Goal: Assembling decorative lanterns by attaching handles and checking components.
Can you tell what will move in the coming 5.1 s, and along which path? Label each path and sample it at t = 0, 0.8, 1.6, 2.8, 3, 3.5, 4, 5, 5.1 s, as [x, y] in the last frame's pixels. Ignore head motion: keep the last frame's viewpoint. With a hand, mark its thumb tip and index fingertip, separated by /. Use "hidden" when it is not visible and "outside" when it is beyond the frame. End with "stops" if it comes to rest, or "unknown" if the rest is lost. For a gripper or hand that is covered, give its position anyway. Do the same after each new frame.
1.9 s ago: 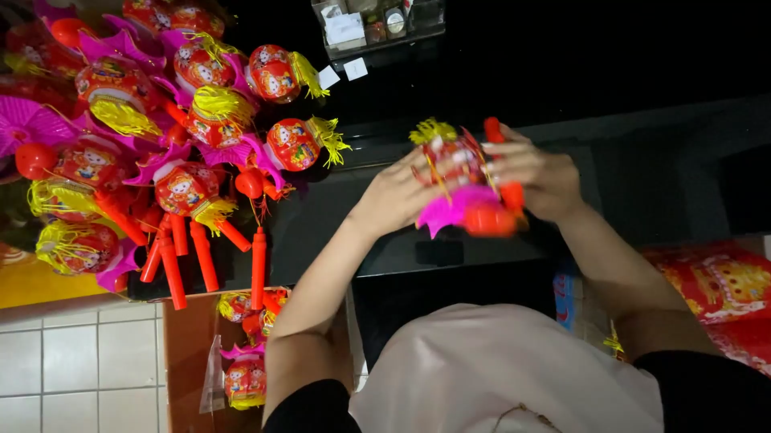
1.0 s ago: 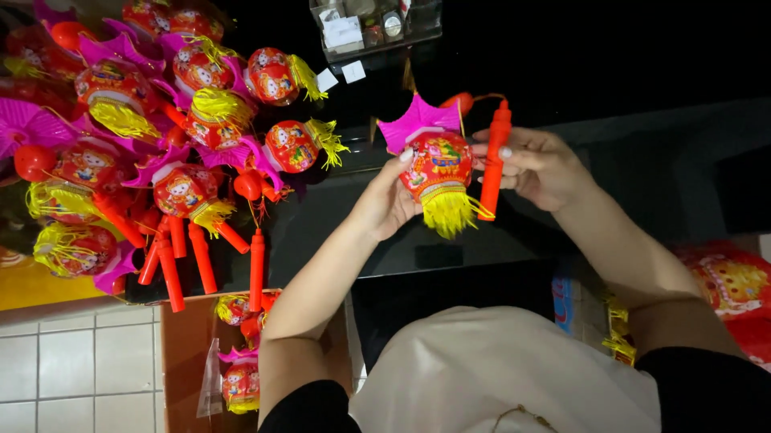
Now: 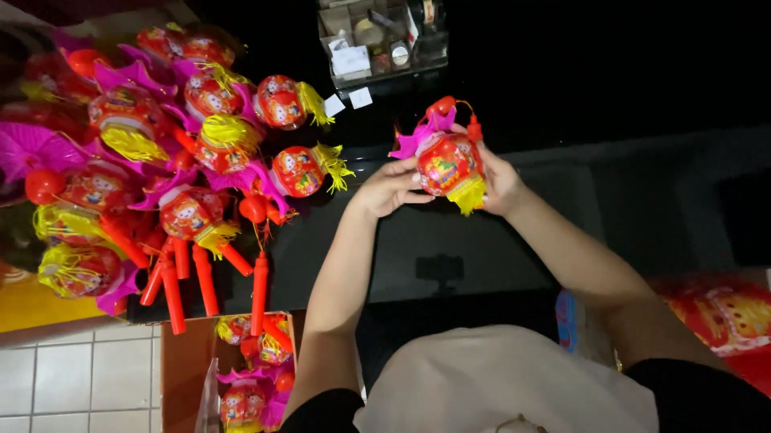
red toy lantern with pink roof and yellow tassel: [448, 162] [422, 170] [427, 166] [376, 177] [361, 181] [349, 187] stops
red plastic handle tube: [477, 147] [468, 172] [466, 178] [467, 172] [464, 173] [466, 169] [468, 172] [449, 148] [454, 146]
left hand: [421, 179]/[428, 162] [411, 176]/[395, 144] [404, 147]/[384, 137] [392, 189]/[350, 151] [379, 196]/[320, 154] [492, 204]/[479, 200] [451, 150]/[457, 134] [423, 136]/[428, 123] [423, 135]/[428, 123]
right hand: [475, 135]/[451, 127] [456, 163]/[448, 133] [445, 178]/[446, 137] [460, 155]/[449, 154] [457, 161]/[447, 156] [460, 153]/[451, 165] [460, 156]/[451, 168] [467, 149]/[473, 175] [467, 150]/[472, 163]

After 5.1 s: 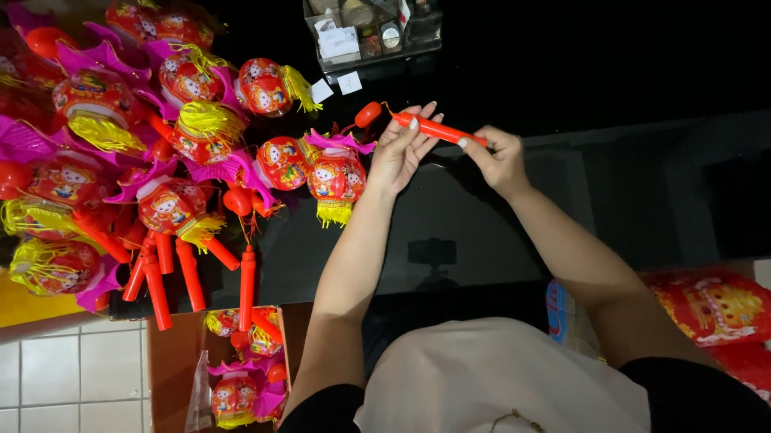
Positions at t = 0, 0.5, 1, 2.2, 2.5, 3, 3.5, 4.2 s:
red plastic handle tube: [448, 133] [449, 141] [453, 141] [454, 135] [447, 143] [457, 142] [448, 155] [454, 141]
left hand: [417, 121]/[421, 108] [422, 128]/[426, 112] [425, 131]/[430, 115] [416, 121]/[424, 110] [412, 119]/[420, 121] [416, 124]/[432, 110] [418, 122]/[429, 130] [411, 121]/[427, 117]
right hand: [462, 138]/[468, 151] [458, 141]/[473, 168] [464, 139]/[466, 162] [461, 142]/[465, 134] [452, 153]/[456, 143] [453, 150]/[457, 134] [443, 158]/[446, 146] [458, 151]/[466, 157]

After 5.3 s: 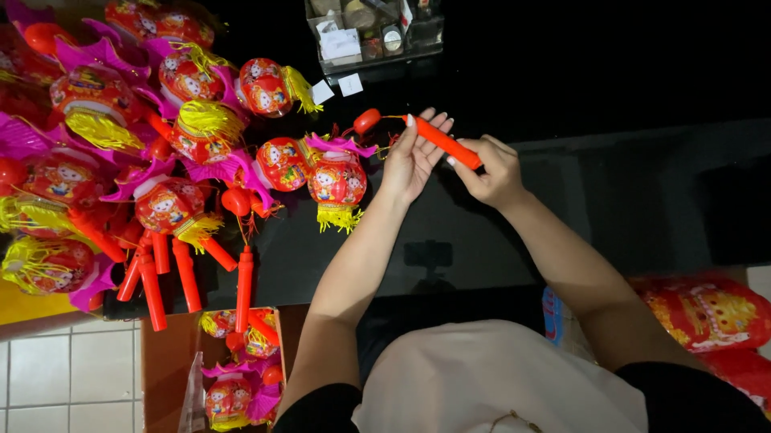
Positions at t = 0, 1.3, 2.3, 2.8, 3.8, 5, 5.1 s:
red plastic handle tube: [448, 144] [440, 174] [454, 161] [452, 161] [457, 139] [471, 141] [455, 150]
blue and white battery: hidden [413, 146] [419, 150] [436, 153] [439, 137] [434, 126] [434, 126]
blue and white battery: hidden hidden [431, 159] [441, 160] hidden [448, 118] [448, 118]
left hand: [410, 119]/[432, 113] [406, 119]/[430, 122] [411, 120]/[429, 117] [432, 127]/[445, 120] [415, 125]/[425, 121] [418, 126]/[422, 127] [415, 124]/[421, 127]
right hand: [450, 153]/[455, 143] [439, 181]/[444, 166] [431, 175]/[445, 143] [437, 174]/[447, 135] [446, 142]/[449, 128] [469, 136]/[469, 117] [444, 154]/[454, 140]

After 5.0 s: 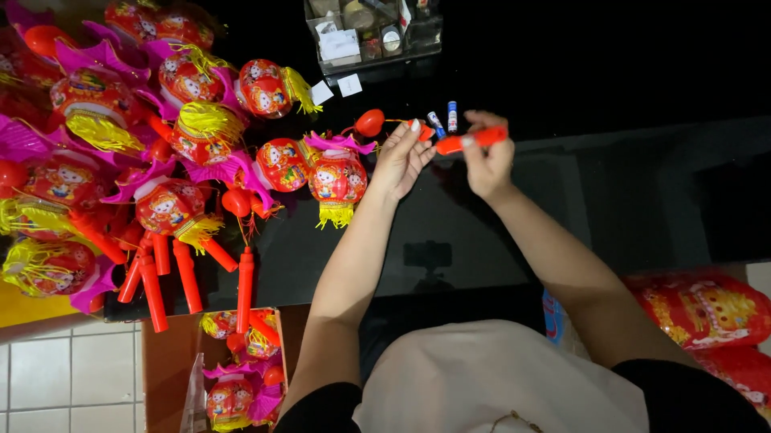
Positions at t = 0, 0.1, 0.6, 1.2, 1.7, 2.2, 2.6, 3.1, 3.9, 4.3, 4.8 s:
red plastic handle tube: [471, 140] [455, 148] [432, 153] [441, 145] [434, 141] stops
left hand: [418, 125]/[422, 126] [415, 122]/[421, 125] [403, 118]/[410, 117] [411, 119]/[414, 108] stops
right hand: [469, 134]/[469, 115] [444, 152]/[454, 138] [434, 160]/[439, 164] [439, 151]/[445, 146] [448, 143]/[442, 158] [446, 144]/[447, 142] [439, 156]/[448, 142] [450, 135]/[445, 161] [437, 162]/[443, 142] [444, 146]/[439, 156] [448, 142]/[439, 160]

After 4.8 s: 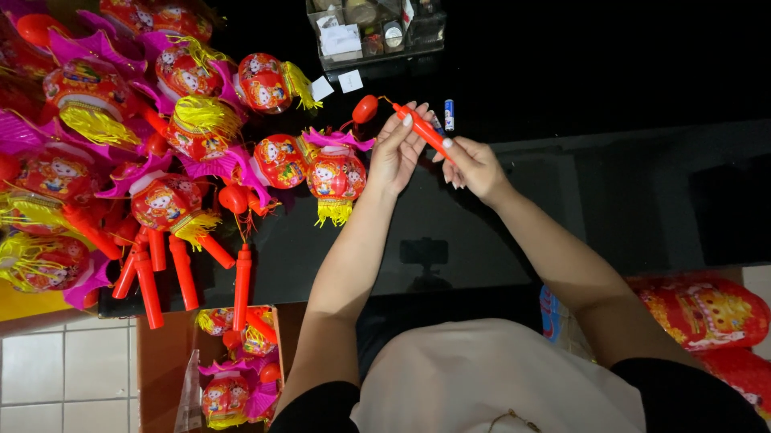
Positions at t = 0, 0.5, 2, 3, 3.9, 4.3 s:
red toy lantern with pink roof and yellow tassel: [336, 176] [336, 176] [388, 170] [272, 311] [262, 382] [262, 382]
red toy lantern with pink roof and yellow tassel: [279, 160] [279, 160] [279, 160] hidden hidden [284, 187]
red plastic handle tube: [435, 140] [437, 142] [465, 142] [306, 246] [248, 310] [227, 333]
left hand: [411, 120]/[414, 103] [411, 121]/[414, 105] [419, 201]/[395, 176] [250, 346]/[244, 320] [243, 317]/[183, 351] [286, 211]/[221, 200]
right hand: [448, 140]/[438, 158] [448, 139]/[438, 156] [475, 156]/[457, 134] [313, 264]/[303, 264] unknown

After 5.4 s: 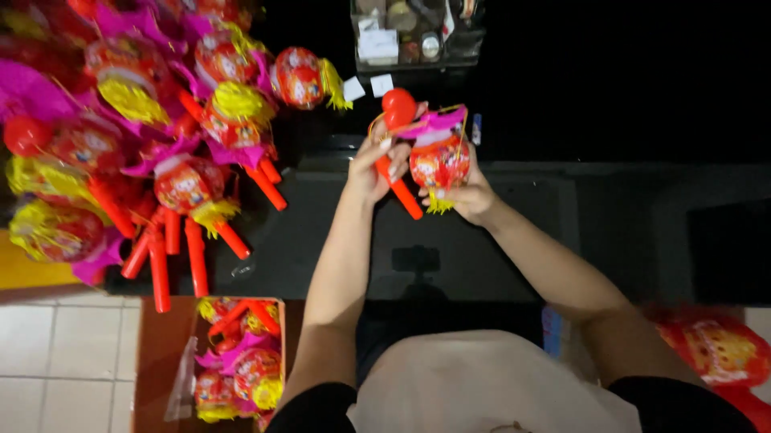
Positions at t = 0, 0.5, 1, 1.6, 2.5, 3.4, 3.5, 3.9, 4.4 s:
red toy lantern with pink roof and yellow tassel: [438, 159] [433, 169] [437, 155] [375, 180] [455, 257] [415, 173] [413, 174] [409, 160] [419, 207]
left hand: [393, 139]/[404, 104] [388, 145]/[400, 108] [355, 135]/[366, 94] [427, 172]/[438, 153] [388, 253]/[471, 190] [398, 152]/[421, 125] [404, 162]/[421, 137] [423, 200]/[420, 148] [423, 242]/[435, 201]
right hand: [437, 194]/[452, 143] [424, 209]/[425, 194] [432, 194]/[432, 179] [451, 232]/[454, 178] [511, 147]/[501, 126] [456, 168]/[442, 154] [456, 167]/[440, 156] [439, 186]/[434, 165] [456, 218]/[450, 216]

